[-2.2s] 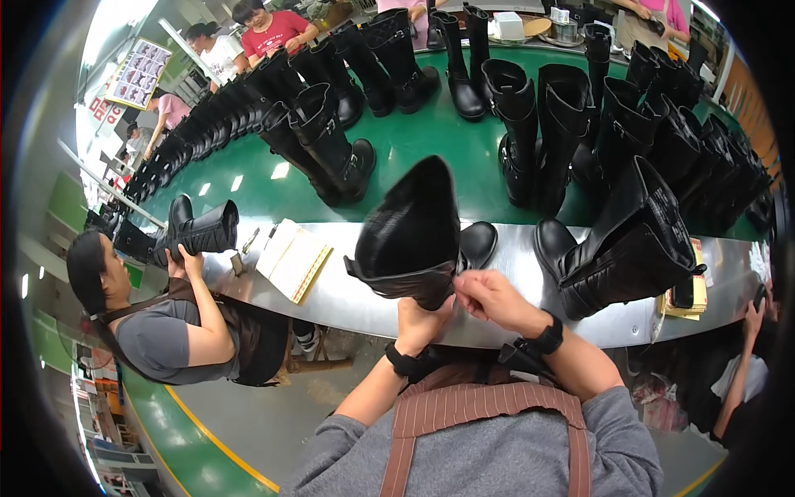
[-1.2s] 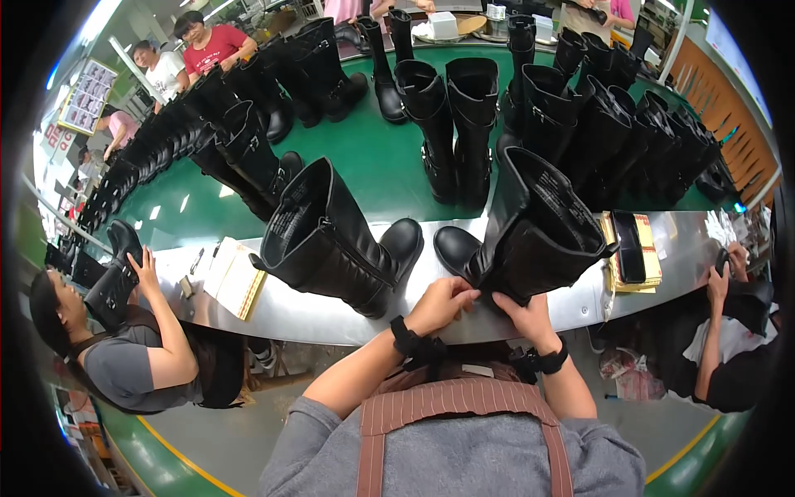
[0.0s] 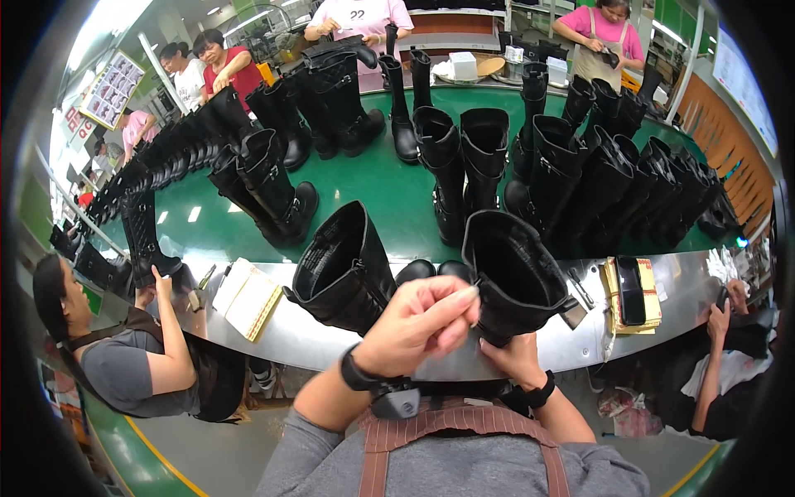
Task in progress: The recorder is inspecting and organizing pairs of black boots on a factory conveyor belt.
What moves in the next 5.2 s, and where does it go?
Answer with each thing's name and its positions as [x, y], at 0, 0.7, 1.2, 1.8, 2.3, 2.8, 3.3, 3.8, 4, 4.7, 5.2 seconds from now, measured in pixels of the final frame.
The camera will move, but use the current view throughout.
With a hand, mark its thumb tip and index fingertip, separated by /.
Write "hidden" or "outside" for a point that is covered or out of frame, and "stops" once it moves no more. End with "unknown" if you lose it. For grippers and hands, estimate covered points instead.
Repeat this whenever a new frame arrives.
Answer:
tall black buckled boot: [352, 273] [352, 273] [352, 273] [352, 273] [345, 270] [424, 327] [424, 275] [369, 246] [370, 247] [368, 243] [456, 292]
tall black buckled boot: [509, 276] [508, 273] [516, 274] [517, 272] [512, 267] [480, 320] [519, 270] [441, 231] [442, 229] [450, 223] [515, 321]
left hand: [465, 298]/[471, 318] [289, 477]/[287, 449] unknown
right hand: [486, 341]/[492, 320] [477, 340]/[484, 319] [479, 339]/[486, 319] [479, 339]/[486, 315] [462, 336]/[470, 310] [473, 307]/[483, 260] [478, 310]/[452, 308] [493, 314]/[465, 300] [490, 310]/[466, 295] [487, 312]/[465, 298] [508, 336]/[503, 256]

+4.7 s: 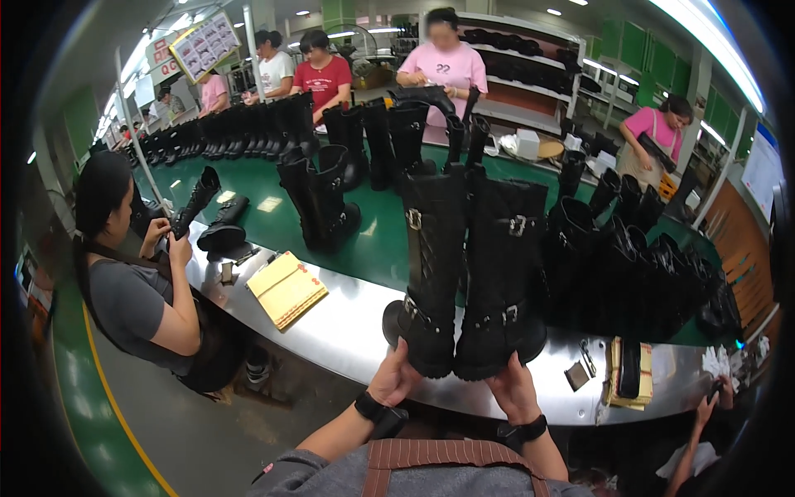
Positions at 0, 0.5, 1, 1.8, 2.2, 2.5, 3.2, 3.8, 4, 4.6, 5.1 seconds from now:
tall black buckled boot: [429, 273] [491, 335] [504, 294] [499, 323] [479, 279] [505, 149] [525, 154] [519, 163] stops
tall black buckled boot: [502, 276] [545, 357] [499, 333] [488, 362] [471, 340] [520, 119] [506, 160] [491, 154] stops
left hand: [400, 338]/[422, 327] [433, 362]/[461, 365] [476, 357]/[452, 276] [477, 375]/[460, 313] [437, 335]/[416, 285] [350, 285]/[358, 273] [362, 299]/[368, 296] stops
right hand: [514, 355]/[496, 342] [538, 366]/[545, 305] [492, 353]/[504, 316] [535, 376]/[538, 360] [504, 323]/[516, 308] [610, 86]/[617, 95] [524, 141]/[536, 136] [527, 101]/[530, 96] [519, 278]/[519, 265] [495, 328]/[488, 331] [496, 325]/[489, 324]

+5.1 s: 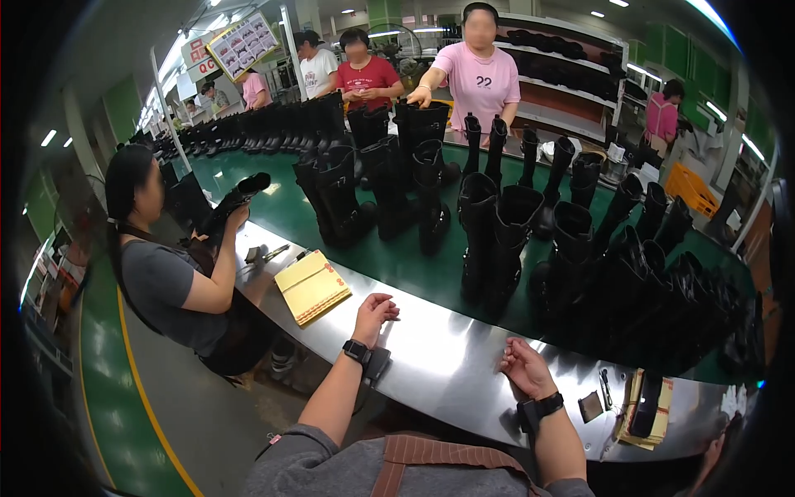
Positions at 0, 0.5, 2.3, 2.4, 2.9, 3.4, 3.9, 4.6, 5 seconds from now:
tall black buckled boot: [477, 236] [477, 236] [439, 315] [448, 317] [442, 310] [436, 311] [433, 300] [458, 317] [449, 309]
tall black buckled boot: [513, 248] [513, 248] [583, 349] stops
right hand: [516, 343]/[509, 341] [516, 343]/[508, 342] [571, 373]/[575, 363] [567, 382]/[575, 372] [466, 380]/[472, 375] [454, 367]/[453, 386] [454, 363]/[456, 370] [498, 361]/[480, 373] [538, 420]/[556, 421]

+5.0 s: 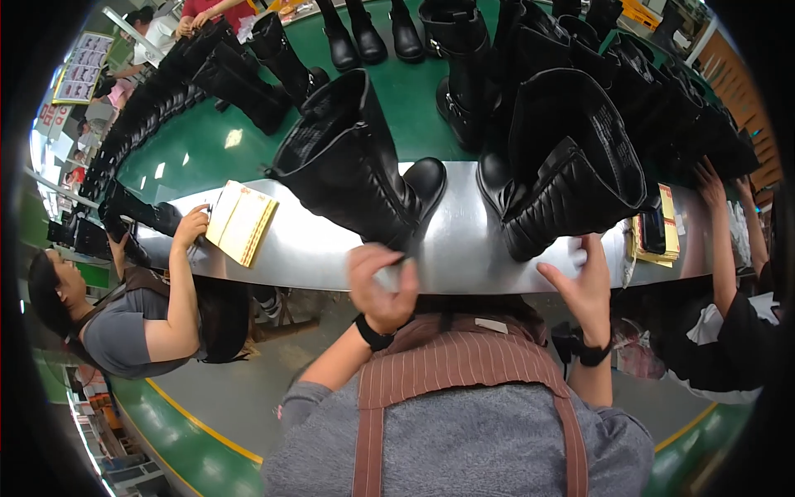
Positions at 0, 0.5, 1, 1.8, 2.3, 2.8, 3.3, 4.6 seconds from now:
tall black buckled boot: [354, 168] [354, 168] [354, 168] [336, 214] [331, 226] [330, 202] [372, 181] [467, 227]
tall black buckled boot: [565, 168] [554, 167] [554, 163] [542, 199] [540, 206] [550, 183] [504, 167] [590, 200]
left hand: [412, 257]/[392, 250] [504, 236]/[499, 246] [508, 209]/[520, 223] [396, 236]/[407, 216] [403, 247]/[409, 220] [410, 239]/[393, 221] [436, 246]/[417, 227] [369, 220]/[415, 205]
right hand: [542, 261]/[564, 256] [518, 248]/[521, 224] [502, 252]/[511, 216] [497, 241]/[485, 219] [501, 247]/[477, 224] [485, 242]/[490, 224] [464, 250]/[478, 224] [510, 203]/[477, 198]

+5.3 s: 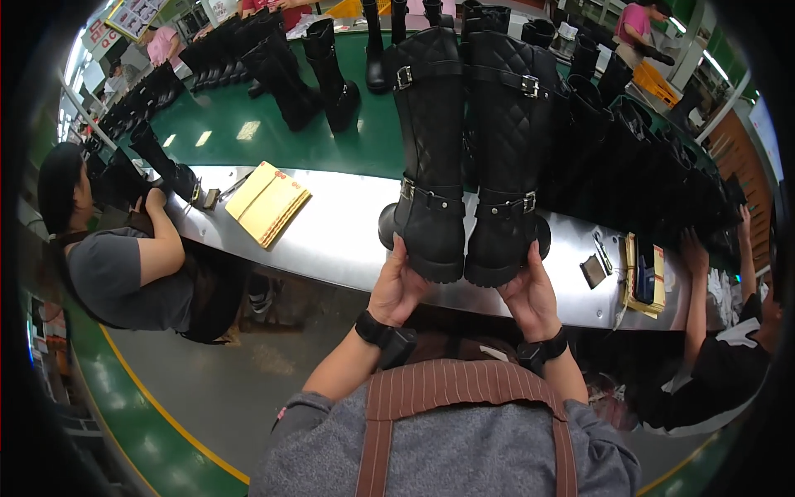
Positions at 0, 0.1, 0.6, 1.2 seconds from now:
tall black buckled boot: [429, 159] [430, 157] [428, 160] [465, 215]
tall black buckled boot: [507, 162] [507, 161] [510, 166] [543, 234]
left hand: [393, 236]/[424, 223] [396, 237]/[426, 224] [399, 237]/[414, 220] [414, 260]/[456, 257]
right hand: [538, 241]/[509, 230] [538, 242]/[509, 232] [536, 244]/[511, 233] [526, 310]/[565, 206]

